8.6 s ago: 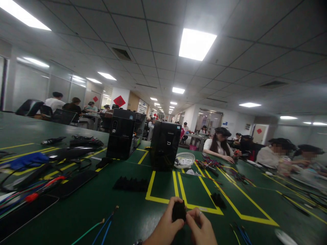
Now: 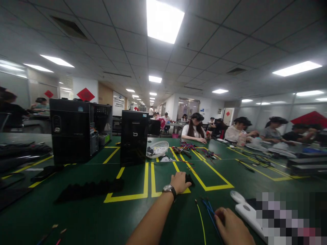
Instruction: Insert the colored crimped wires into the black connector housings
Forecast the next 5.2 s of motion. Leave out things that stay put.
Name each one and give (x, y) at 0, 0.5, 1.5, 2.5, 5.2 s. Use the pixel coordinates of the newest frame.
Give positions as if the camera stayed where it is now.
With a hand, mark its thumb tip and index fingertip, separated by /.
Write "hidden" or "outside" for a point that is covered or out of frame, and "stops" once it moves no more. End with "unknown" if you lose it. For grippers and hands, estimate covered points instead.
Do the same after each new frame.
black connector housing: (189, 180) (156, 201) (116, 209) (109, 211) (132, 173)
blue crimped wire: (213, 218) (215, 196) (121, 220) hidden (122, 206)
left hand: (192, 183)/(188, 176) (161, 211)/(157, 188) (129, 205)/(133, 190) (131, 201)/(131, 193) (140, 159)/(146, 163)
right hand: (216, 214)/(214, 219) (213, 194)/(210, 195) (144, 212)/(145, 213) unknown

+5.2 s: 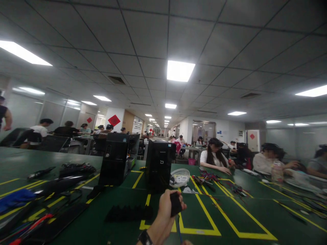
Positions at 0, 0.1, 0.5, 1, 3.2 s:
black connector housing: (175, 203) (171, 206) (163, 224) (161, 222) hidden
left hand: (173, 191)/(178, 195) (170, 191)/(174, 194) (165, 202)/(167, 213) (161, 196)/(163, 204) outside/(122, 228)

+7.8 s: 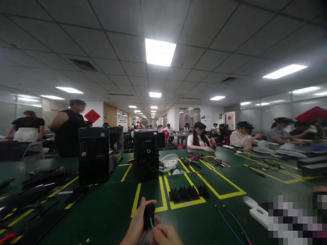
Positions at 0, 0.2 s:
black connector housing: (149, 215) (158, 200)
left hand: (148, 197)/(156, 201) (158, 185)/(163, 190)

